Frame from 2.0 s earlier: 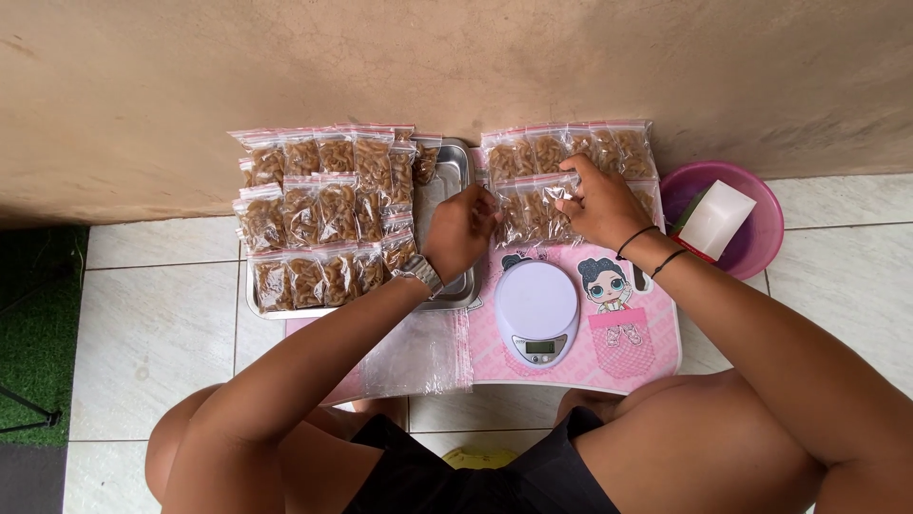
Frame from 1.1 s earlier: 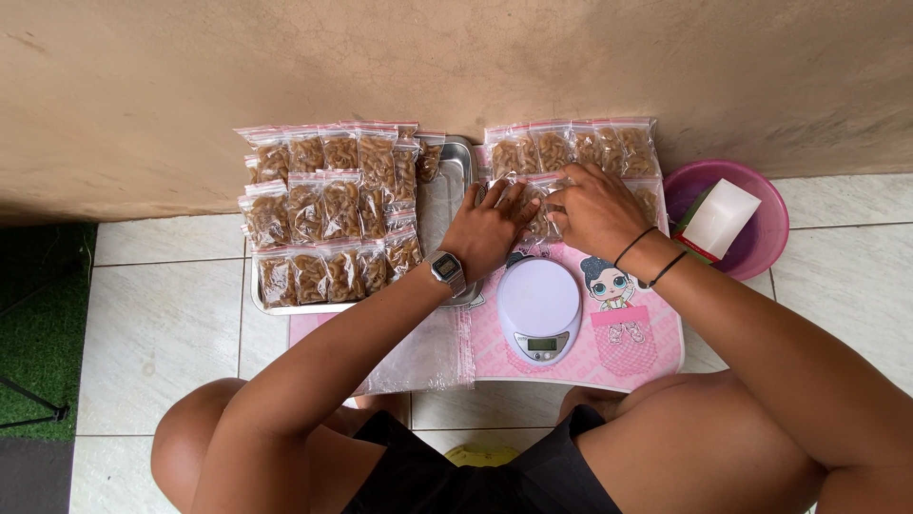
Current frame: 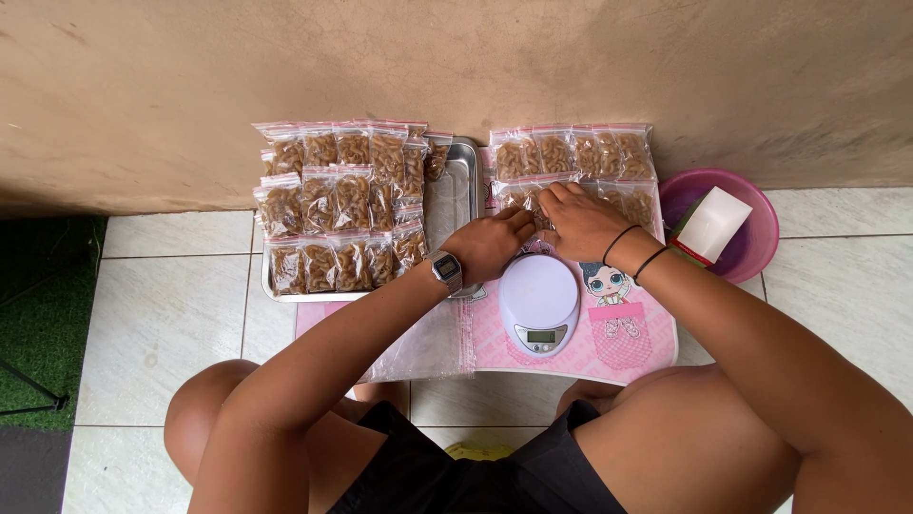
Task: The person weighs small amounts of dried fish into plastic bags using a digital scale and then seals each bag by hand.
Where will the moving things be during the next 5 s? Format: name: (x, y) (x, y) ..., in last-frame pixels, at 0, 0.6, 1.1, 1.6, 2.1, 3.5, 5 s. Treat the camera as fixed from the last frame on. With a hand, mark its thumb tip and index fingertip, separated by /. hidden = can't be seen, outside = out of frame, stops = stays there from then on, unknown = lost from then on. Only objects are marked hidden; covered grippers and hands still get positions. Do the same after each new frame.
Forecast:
larger clear plastic bag: (427, 344) (427, 344) (427, 344) (415, 329) (406, 303) (432, 252) (437, 256)
left hand: (510, 243)/(527, 231) (440, 290)/(437, 274) (400, 259)/(400, 247) (407, 267)/(407, 256) (412, 269)/(411, 264) (431, 292)/(426, 263) (419, 249)/(415, 241)
right hand: (543, 238)/(554, 218) (551, 233)/(561, 226) (487, 281)/(484, 276) (460, 324)/(449, 323) (450, 310)/(445, 311) (475, 232)/(466, 239) (462, 265)/(442, 248)

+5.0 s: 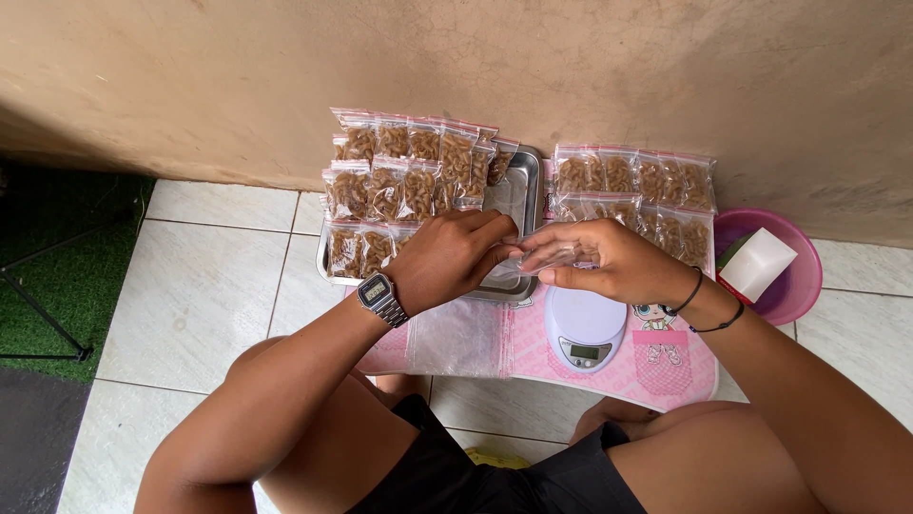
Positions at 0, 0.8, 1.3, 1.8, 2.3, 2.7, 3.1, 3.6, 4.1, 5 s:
larger clear plastic bag: (525, 261) (518, 267) (516, 269) (501, 258) (471, 200) (474, 209) (477, 216) (491, 241) (504, 248) (502, 252)
small zip packet of dried fish: hidden hidden hidden hidden (452, 256) (455, 262) (508, 242) (576, 243) (590, 237) (584, 222)
left hand: (506, 252)/(503, 243) (518, 292)/(537, 236) (513, 291)/(535, 242) (487, 255)/(520, 217) (440, 208)/(462, 163) (444, 215)/(466, 176) (446, 221)/(470, 183) (455, 237)/(485, 200) (464, 246)/(494, 212) (463, 250)/(492, 218)
right hand: (549, 275)/(525, 253) (553, 301)/(519, 258) (553, 306)/(516, 268) (549, 251)/(528, 242) (520, 272)/(514, 262) (478, 299)/(467, 268) (516, 264)/(511, 236) (581, 229)/(560, 214) (578, 233)/(575, 220) (577, 243)/(562, 200)

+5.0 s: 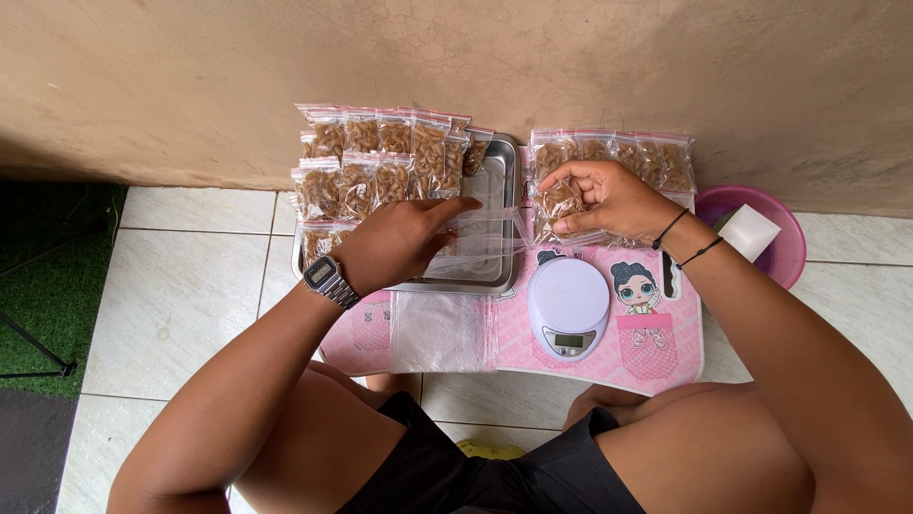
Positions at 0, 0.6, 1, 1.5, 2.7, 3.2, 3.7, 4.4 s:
larger clear plastic bag: (479, 240) (476, 243) (476, 244) (475, 242) (476, 247) (474, 248) (497, 239) (511, 239)
small zip packet of dried fish: (562, 207) (568, 233) (583, 272) (574, 291) (563, 281) (547, 222) (543, 223) (532, 235)
left hand: (442, 242)/(470, 207) (441, 243)/(468, 211) (440, 244)/(467, 212) (443, 245)/(468, 212) (442, 246)/(469, 214) (449, 253)/(475, 214) (478, 250)/(497, 203) (500, 270)/(514, 235)
right hand: (558, 229)/(541, 187) (566, 234)/(562, 228) (573, 279)/(575, 265) (566, 250)/(573, 244) (584, 281)/(584, 274) (565, 232)/(562, 222) (558, 227)/(552, 209) (546, 237)/(544, 198)

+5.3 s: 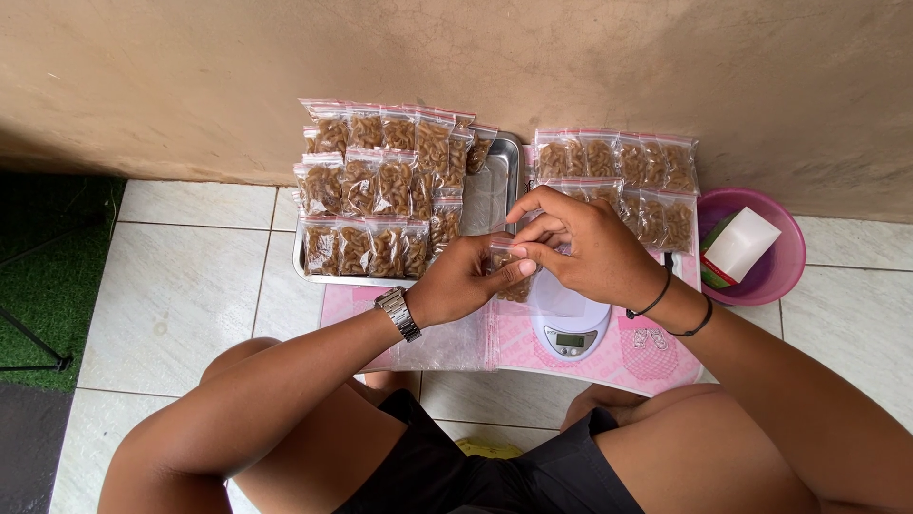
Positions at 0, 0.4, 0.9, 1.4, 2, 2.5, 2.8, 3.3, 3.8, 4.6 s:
larger clear plastic bag: (511, 267) (504, 279) (500, 286) (529, 234) (528, 236) (512, 219) (449, 162) (408, 150) (410, 157) (469, 190)
small zip packet of dried fish: (511, 273) (501, 289) (498, 301) (514, 228) (516, 225) (500, 205) (434, 132) (378, 116) (372, 123) (454, 158)
small zip packet of dried fish: (447, 221) (447, 221) (447, 221) (447, 221) (447, 221) (447, 221) (447, 221) (447, 221) (441, 236) (567, 252)
left hand: (525, 270)/(524, 270) (523, 263)/(516, 272) (514, 262)/(510, 275) (521, 268)/(515, 267) (523, 260)/(521, 252) (505, 220)/(501, 248) (439, 155)/(444, 195) (401, 133)/(387, 188) (402, 142)/(387, 191) (449, 183)/(445, 210)
right hand: (526, 247)/(513, 219) (546, 268)/(504, 221) (522, 284)/(487, 227) (534, 226)/(541, 155) (524, 236)/(537, 149) (523, 200)/(562, 131) (564, 177)/(579, 134) (484, 256)/(469, 240) (455, 254)/(451, 241) (573, 250)/(553, 233)

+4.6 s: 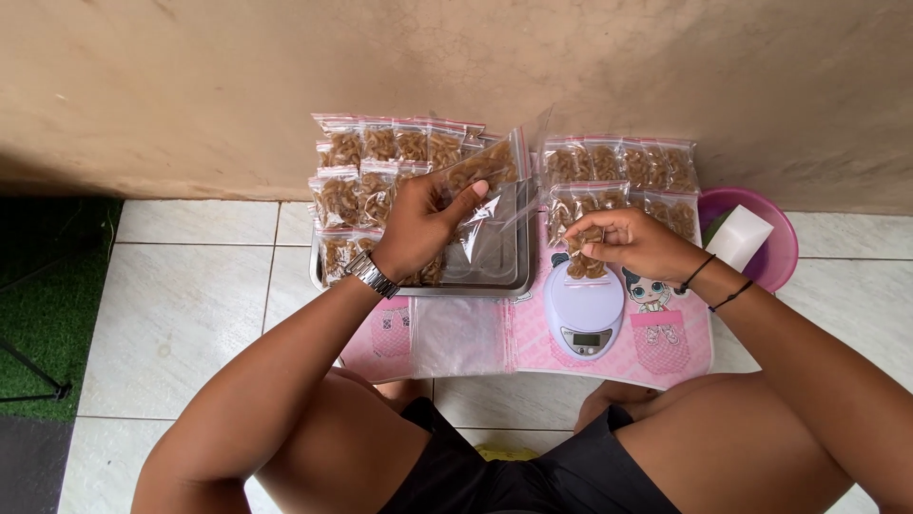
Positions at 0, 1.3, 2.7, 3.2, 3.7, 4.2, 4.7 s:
larger clear plastic bag: (492, 197) (519, 226) (525, 233) stops
small zip packet of dried fish: (482, 167) (510, 207) (518, 212) stops
small zip packet of dried fish: (585, 254) (599, 238) (587, 293) (587, 293) (584, 295) (586, 291) (626, 227)
left hand: (474, 191)/(469, 217) (506, 226)/(492, 250) (512, 233)/(485, 257) (514, 237)/(485, 260) (510, 236)/(482, 261) (498, 230)/(476, 259) (509, 230)/(488, 259)
right hand: (588, 252)/(567, 236) (588, 268)/(577, 223) (591, 273)/(588, 242) (610, 283)/(602, 263) (601, 300)/(603, 282) (603, 301)/(605, 288) (655, 223)/(644, 207)

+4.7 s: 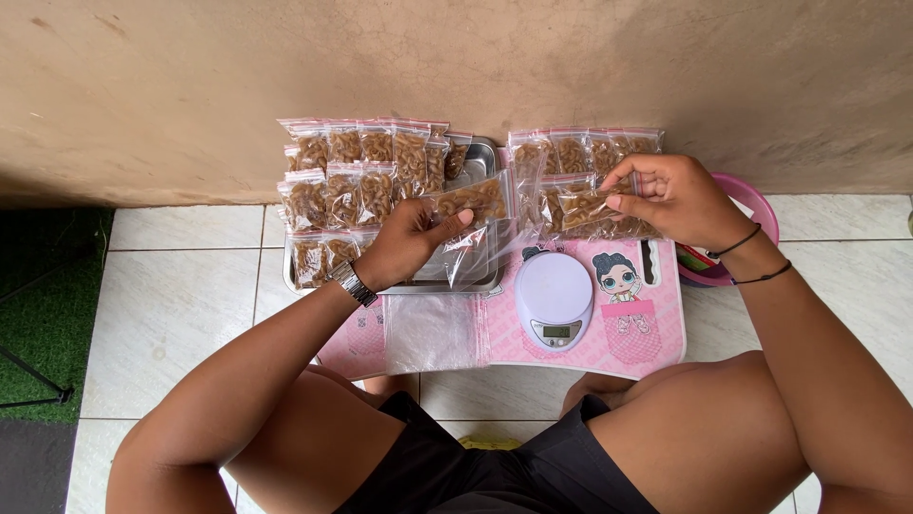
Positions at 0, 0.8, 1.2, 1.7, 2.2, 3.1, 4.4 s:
larger clear plastic bag: (479, 223) (511, 242) (515, 247) (512, 247) (517, 243) (508, 240) (403, 137)
small zip packet of dried fish: (471, 201) (495, 225) (502, 230) (497, 228) (496, 221) (492, 219) (341, 112)
small zip packet of dried fish: (588, 210) (540, 236) (533, 247) (522, 251) (518, 248) (517, 246) (376, 132)
left hand: (466, 218)/(446, 248) (482, 251)/(493, 244) (510, 262)/(514, 229) (505, 260)/(505, 228) (507, 255)/(511, 241) (503, 250)/(505, 251) (363, 153)/(368, 157)
right hand: (619, 205)/(608, 189) (556, 238)/(554, 203) (551, 235)/(549, 217) (546, 240)/(542, 221) (541, 225)/(539, 211) (534, 231)/(537, 223) (517, 235)/(499, 231)

